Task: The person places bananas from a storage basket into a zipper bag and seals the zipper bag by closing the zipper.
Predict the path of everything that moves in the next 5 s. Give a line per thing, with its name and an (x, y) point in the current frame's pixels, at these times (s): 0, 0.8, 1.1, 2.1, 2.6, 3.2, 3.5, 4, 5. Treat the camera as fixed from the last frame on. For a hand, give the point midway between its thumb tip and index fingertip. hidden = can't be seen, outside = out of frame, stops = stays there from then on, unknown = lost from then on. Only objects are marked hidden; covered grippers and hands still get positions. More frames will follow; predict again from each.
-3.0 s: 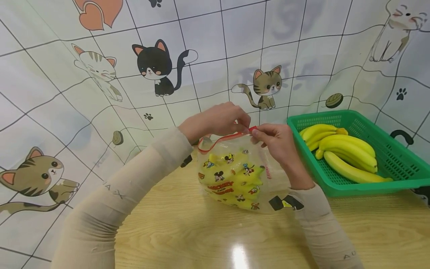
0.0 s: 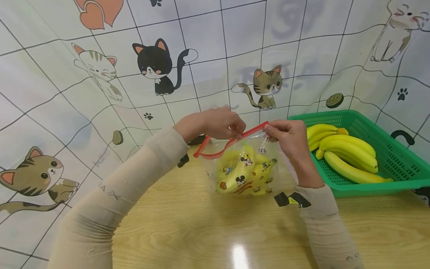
cartoon-printed red-zipper bag of bananas: (242, 165) (240, 164) (240, 164) (243, 162) (244, 161) (244, 160) (246, 159) (244, 159) (247, 154)
left hand: (240, 139) (232, 143) (231, 142) (227, 143) (220, 144) (216, 146) (215, 145) (211, 143) (214, 141)
right hand: (267, 125) (267, 125) (269, 124) (276, 121) (280, 119) (282, 119) (285, 118) stops

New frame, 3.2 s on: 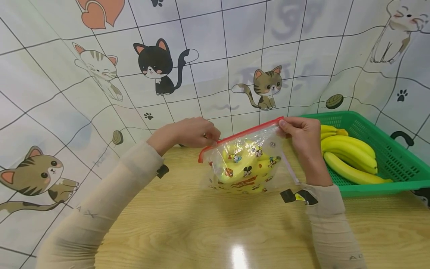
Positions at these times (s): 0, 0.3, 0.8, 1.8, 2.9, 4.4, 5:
cartoon-printed red-zipper bag of bananas: (245, 160) (246, 159) (244, 159) (247, 154) (260, 153) (255, 154) (255, 154)
left hand: (216, 146) (215, 145) (211, 143) (214, 141) (230, 122) (211, 134) (214, 138)
right hand: (282, 119) (285, 118) (285, 118) (286, 118) (307, 110) (300, 114) (295, 115)

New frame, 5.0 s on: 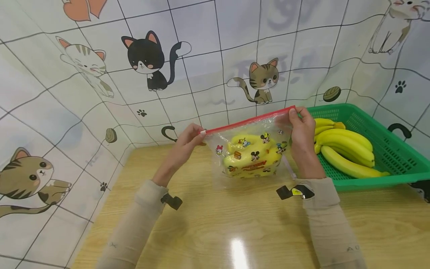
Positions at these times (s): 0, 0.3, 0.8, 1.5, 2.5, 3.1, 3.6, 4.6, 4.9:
cartoon-printed red-zipper bag of bananas: (251, 150) (251, 150) (248, 149) (237, 141) (164, 165) (163, 166) (160, 168) stops
left hand: (209, 135) (226, 149) (236, 155) (225, 146) (153, 154) (141, 152) (139, 156) (143, 146) (167, 137)
right hand: (292, 110) (293, 110) (275, 123) (264, 134) (190, 168) (183, 172) (179, 184) (192, 172) (218, 156)

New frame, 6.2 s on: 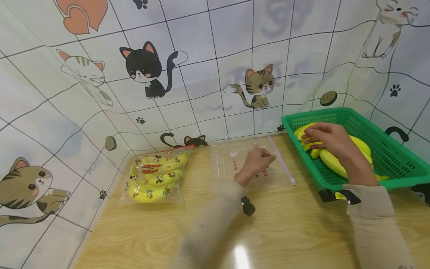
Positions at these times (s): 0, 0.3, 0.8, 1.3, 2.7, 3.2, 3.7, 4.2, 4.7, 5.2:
clear pink-zipper bag: (249, 163) (249, 163) (247, 165) (246, 165) (225, 164) (225, 167) (227, 170) (228, 169) (228, 179) (229, 182)
left hand: (277, 159) (288, 164) (287, 169) (286, 171) (249, 167) (245, 171) (246, 173) (236, 165) (236, 164) (234, 168)
right hand: (308, 131) (309, 131) (311, 131) (310, 131) (275, 141) (253, 154) (251, 159) (247, 161) (244, 164) (247, 165)

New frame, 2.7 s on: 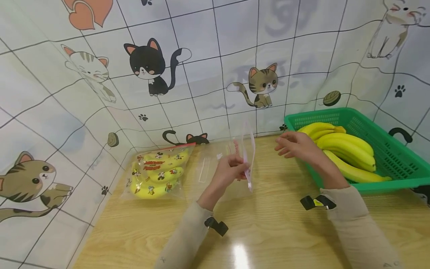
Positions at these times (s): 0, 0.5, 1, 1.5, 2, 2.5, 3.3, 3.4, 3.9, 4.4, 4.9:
clear pink-zipper bag: (227, 162) (227, 165) (229, 168) (230, 167) (230, 177) (231, 180) (227, 176) (226, 175) (233, 176) (236, 180) (237, 184)
left hand: (251, 165) (247, 169) (248, 172) (238, 164) (239, 163) (236, 166) (217, 156) (215, 156) (229, 160) (232, 162) (230, 164)
right hand: (278, 140) (255, 152) (253, 158) (249, 160) (246, 162) (249, 164) (263, 164) (264, 164) (256, 163) (251, 166) (260, 169)

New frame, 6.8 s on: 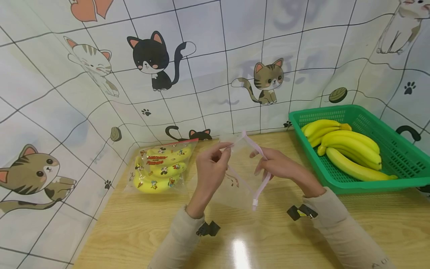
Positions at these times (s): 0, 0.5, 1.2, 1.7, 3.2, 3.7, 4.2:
right hand: (256, 163) (254, 158) (254, 152) (275, 136) unknown

